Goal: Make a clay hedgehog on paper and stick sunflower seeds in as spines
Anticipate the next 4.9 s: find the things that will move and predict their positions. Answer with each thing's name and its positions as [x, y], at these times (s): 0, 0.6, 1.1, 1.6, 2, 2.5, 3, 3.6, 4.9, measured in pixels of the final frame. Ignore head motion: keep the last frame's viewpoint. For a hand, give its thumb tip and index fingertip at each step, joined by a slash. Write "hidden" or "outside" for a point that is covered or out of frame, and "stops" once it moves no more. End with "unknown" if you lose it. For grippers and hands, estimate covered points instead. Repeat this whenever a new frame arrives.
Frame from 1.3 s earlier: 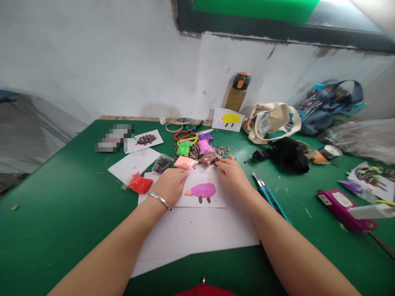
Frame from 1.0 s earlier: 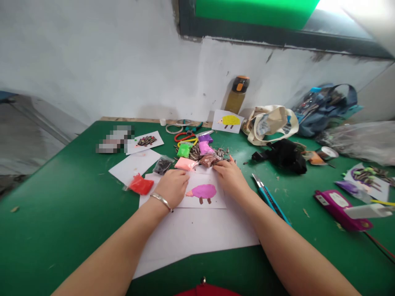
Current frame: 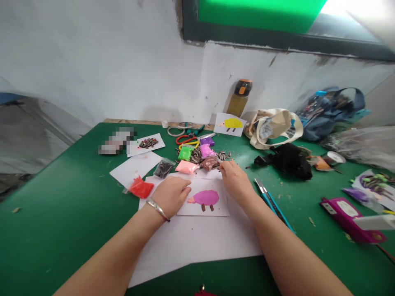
dark sunflower seed: hidden [193, 200] hidden hidden hidden hidden hidden hidden [203, 189]
left hand: [188, 187]/[189, 190] [191, 193]/[187, 198] [189, 199]/[189, 199] [189, 199]/[190, 195] [190, 200]/[190, 193] [189, 200]/[190, 194] [189, 201]/[190, 193] [189, 201]/[191, 193] [193, 201]/[192, 202]
right hand: [225, 170]/[219, 172] [201, 197]/[192, 203] [198, 198]/[191, 205] [199, 199]/[192, 205] [201, 198]/[193, 204] [200, 199]/[193, 205] [201, 198]/[195, 204] [200, 199]/[194, 205] [209, 186]/[203, 189]

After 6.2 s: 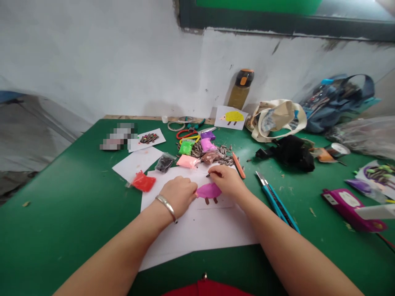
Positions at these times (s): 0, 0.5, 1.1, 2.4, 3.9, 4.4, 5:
dark sunflower seed: [208, 175] [209, 180] [210, 179] hidden [198, 198] [200, 195] [199, 195]
left hand: [196, 193]/[191, 197] [191, 196]/[191, 198] [195, 194]/[190, 199] [191, 201]/[193, 191] stops
right hand: [214, 174]/[207, 176] [215, 178]/[210, 177] [216, 178]/[209, 177] [196, 192]/[192, 197] [202, 195]/[195, 199] [206, 193]/[199, 196] [205, 192]/[197, 198]

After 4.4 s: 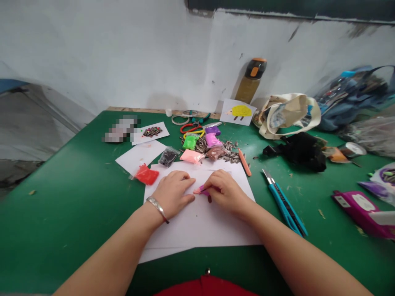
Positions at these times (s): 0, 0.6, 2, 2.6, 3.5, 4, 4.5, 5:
dark sunflower seed: [203, 191] [203, 190] [201, 191] [204, 187] [217, 170] [216, 170] [219, 166] [219, 166]
left hand: [193, 196]/[195, 185] [193, 196]/[196, 184] [194, 196]/[197, 184] [193, 195]/[197, 183] [201, 208]/[200, 184] [206, 210]/[203, 183] [229, 211]/[223, 184] [232, 208]/[223, 187]
right hand: [210, 189]/[203, 191] [208, 188]/[200, 193] [206, 189]/[198, 194] [213, 184]/[205, 188] [224, 170]/[218, 169] [223, 170]/[217, 169] [224, 166]/[219, 165] [224, 167]/[219, 165]

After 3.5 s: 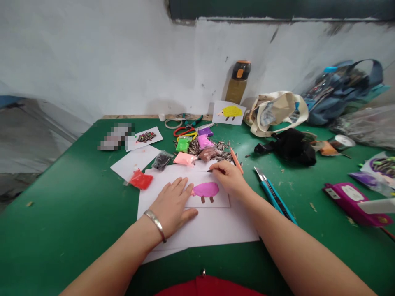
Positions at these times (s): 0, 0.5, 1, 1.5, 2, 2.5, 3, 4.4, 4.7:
left hand: [194, 209]/[193, 186] [199, 211]/[196, 184] [222, 211]/[215, 184] [225, 207]/[216, 187] [223, 208]/[215, 184] [199, 208]/[200, 182] [203, 208]/[203, 182] [199, 198]/[200, 189] [197, 199]/[199, 191]

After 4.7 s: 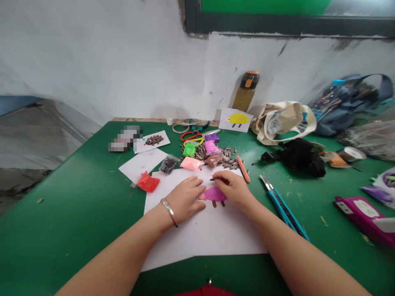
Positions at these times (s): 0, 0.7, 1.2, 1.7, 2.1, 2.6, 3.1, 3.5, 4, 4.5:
dark sunflower seed: [212, 180] [208, 191] stops
left hand: [204, 205]/[206, 196] [205, 201]/[204, 194] [205, 201]/[203, 194] [205, 201]/[204, 194] [205, 201]/[203, 195] [205, 200]/[202, 195] [205, 200]/[203, 195] [204, 201]/[204, 193] [205, 201]/[203, 193] [205, 194]/[206, 196]
right hand: [218, 180]/[212, 178] [213, 191]/[207, 194] [212, 191]/[207, 195] [212, 191]/[206, 195] [211, 191]/[206, 197] [211, 192]/[205, 197] [211, 193]/[204, 196] [212, 192]/[205, 190] [212, 190]/[211, 196] [212, 190]/[208, 191]

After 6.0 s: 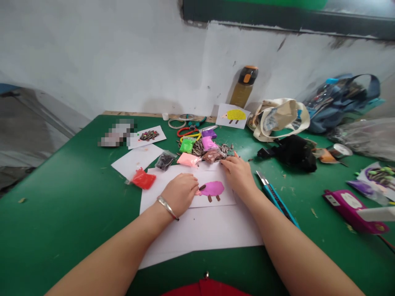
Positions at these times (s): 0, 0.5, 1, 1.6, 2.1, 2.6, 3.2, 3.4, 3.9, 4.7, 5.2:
striped sunflower seed: hidden hidden [211, 180] [212, 182] [213, 185] [213, 188] [217, 185] [208, 185] [208, 186] [208, 185] [206, 183]
left hand: [199, 185]/[198, 193] [200, 186]/[198, 193] [199, 188]/[197, 195] [201, 191]/[197, 195] [201, 192]/[198, 194] [203, 191]/[200, 190] [200, 187]/[201, 187] [208, 191]/[210, 186] [208, 189]/[210, 189] [207, 187]/[205, 192] [204, 185]/[204, 190]
right hand: [227, 166]/[219, 164] [228, 166]/[224, 168] [212, 179]/[215, 183] [214, 181]/[212, 179] [217, 184]/[210, 184] [217, 187]/[210, 189] [223, 184]/[213, 186] [218, 187]/[205, 177] [211, 188]/[209, 164] [211, 184]/[213, 161] [212, 185]/[206, 172]

